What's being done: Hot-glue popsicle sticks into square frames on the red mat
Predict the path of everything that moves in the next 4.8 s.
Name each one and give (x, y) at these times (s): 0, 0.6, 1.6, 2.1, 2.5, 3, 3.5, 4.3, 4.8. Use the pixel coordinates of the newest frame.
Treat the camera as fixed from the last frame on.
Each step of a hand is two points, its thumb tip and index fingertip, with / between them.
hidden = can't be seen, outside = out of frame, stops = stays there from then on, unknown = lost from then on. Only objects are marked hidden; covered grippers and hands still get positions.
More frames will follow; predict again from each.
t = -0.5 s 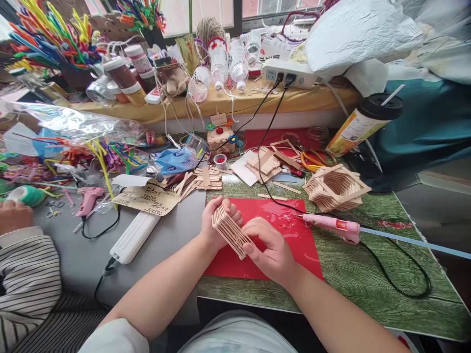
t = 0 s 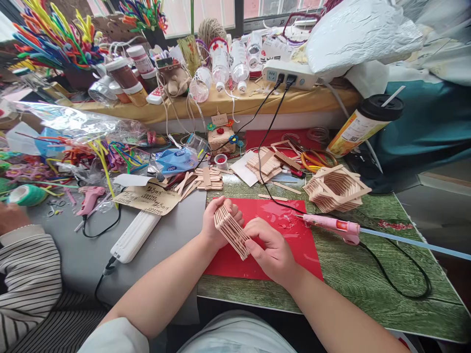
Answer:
small stack of square popsicle-stick frames: (233, 231) (234, 229) (235, 230) (234, 232) (234, 233) (230, 240) (230, 241) (232, 237) (233, 229)
right hand: (247, 242)/(244, 251) (251, 236)/(247, 245) (251, 235)/(247, 243) (251, 238)/(248, 245) (252, 238)/(248, 244) (249, 254)/(246, 257) (249, 253)/(247, 256) (246, 253)/(243, 257) (238, 252)/(237, 240)

